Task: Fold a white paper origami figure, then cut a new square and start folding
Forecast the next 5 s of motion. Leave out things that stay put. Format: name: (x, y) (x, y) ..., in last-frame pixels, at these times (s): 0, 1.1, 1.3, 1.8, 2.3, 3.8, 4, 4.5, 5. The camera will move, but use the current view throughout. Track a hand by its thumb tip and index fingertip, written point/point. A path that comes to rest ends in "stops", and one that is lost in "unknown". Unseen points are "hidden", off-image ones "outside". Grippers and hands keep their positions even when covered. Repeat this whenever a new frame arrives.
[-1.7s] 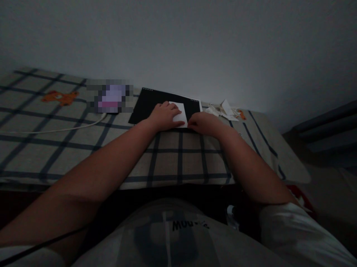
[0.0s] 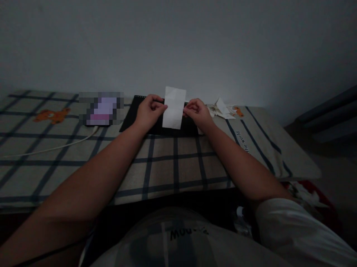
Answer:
white folding paper: (174, 108) (177, 115) (175, 118) (174, 120) (174, 116) (176, 123) (176, 123) (180, 124) (180, 125)
left hand: (166, 107)/(164, 102) (172, 111)/(172, 112) (177, 114)/(176, 114) (177, 117)/(174, 114) (174, 112)/(169, 112) (172, 123)/(172, 116) (173, 125)/(174, 120) (174, 126)/(175, 126) (174, 125)/(173, 123)
right hand: (180, 108)/(179, 102) (181, 111)/(176, 112) (179, 113)/(177, 116) (177, 113)/(178, 113) (176, 115)/(180, 118) (180, 125)/(176, 123) (181, 124)/(178, 123) (184, 123)/(180, 124) (183, 123)/(181, 125)

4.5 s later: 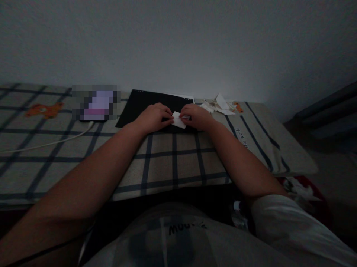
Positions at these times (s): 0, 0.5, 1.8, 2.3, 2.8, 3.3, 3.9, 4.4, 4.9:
left hand: (172, 122)/(173, 122) (172, 121)/(172, 119) (173, 115)/(176, 108) (172, 116)/(177, 107) (171, 116)/(177, 110) (175, 113)/(176, 110) (175, 113)/(176, 111) stops
right hand: (182, 119)/(179, 120) (182, 119)/(180, 121) (179, 114)/(176, 116) (179, 111)/(177, 113) (180, 109)/(177, 111) (180, 109)/(178, 111) (179, 109)/(178, 108) (179, 111)/(177, 111) (178, 113)/(177, 114)

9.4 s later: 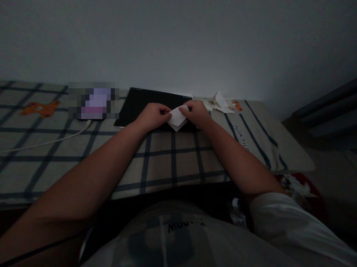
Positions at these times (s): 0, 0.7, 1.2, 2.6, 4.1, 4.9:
white folding paper: (177, 119) (176, 119) (175, 122) (182, 112) (176, 107) (177, 110)
left hand: (170, 116)/(172, 114) (172, 113)/(172, 115) (172, 113)/(171, 115) (176, 121)/(183, 120) (175, 122)/(174, 116) (172, 122)/(174, 116)
right hand: (180, 108)/(180, 112) (178, 110)/(180, 115) (175, 110)/(174, 112) (182, 105)/(183, 109) (182, 108)/(180, 102) (183, 106)/(182, 108)

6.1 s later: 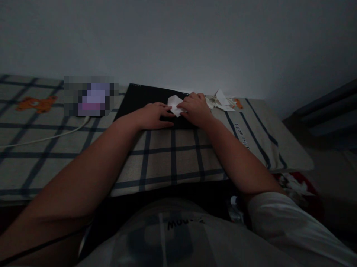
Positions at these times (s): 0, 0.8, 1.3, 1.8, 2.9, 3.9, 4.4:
right hand: (181, 113)/(177, 108) (181, 111)/(178, 114) (180, 112)/(177, 115) (180, 112)/(178, 114) (182, 115)/(179, 116) stops

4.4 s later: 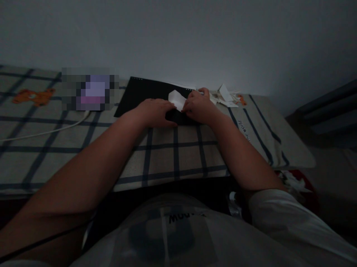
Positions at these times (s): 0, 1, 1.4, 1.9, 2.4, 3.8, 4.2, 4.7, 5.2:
white folding paper: (177, 100) (177, 100) (177, 100) (177, 99) (177, 98) (177, 101) (177, 101) (185, 106) (187, 108)
left hand: (175, 124)/(177, 110) (177, 125)/(178, 110) (177, 124)/(178, 109) (186, 125)/(179, 110) (188, 125)/(180, 113) (190, 124)/(181, 108) (191, 125)/(180, 109) (190, 131)/(190, 115) (194, 135)/(192, 116)
right hand: (187, 110)/(183, 112) (186, 110)/(183, 112) (185, 112)/(184, 114) (182, 111)/(182, 111) (184, 110)/(184, 111) (183, 112)/(182, 113) (182, 112)/(181, 113) (189, 99)/(184, 95) (190, 105)/(184, 99)

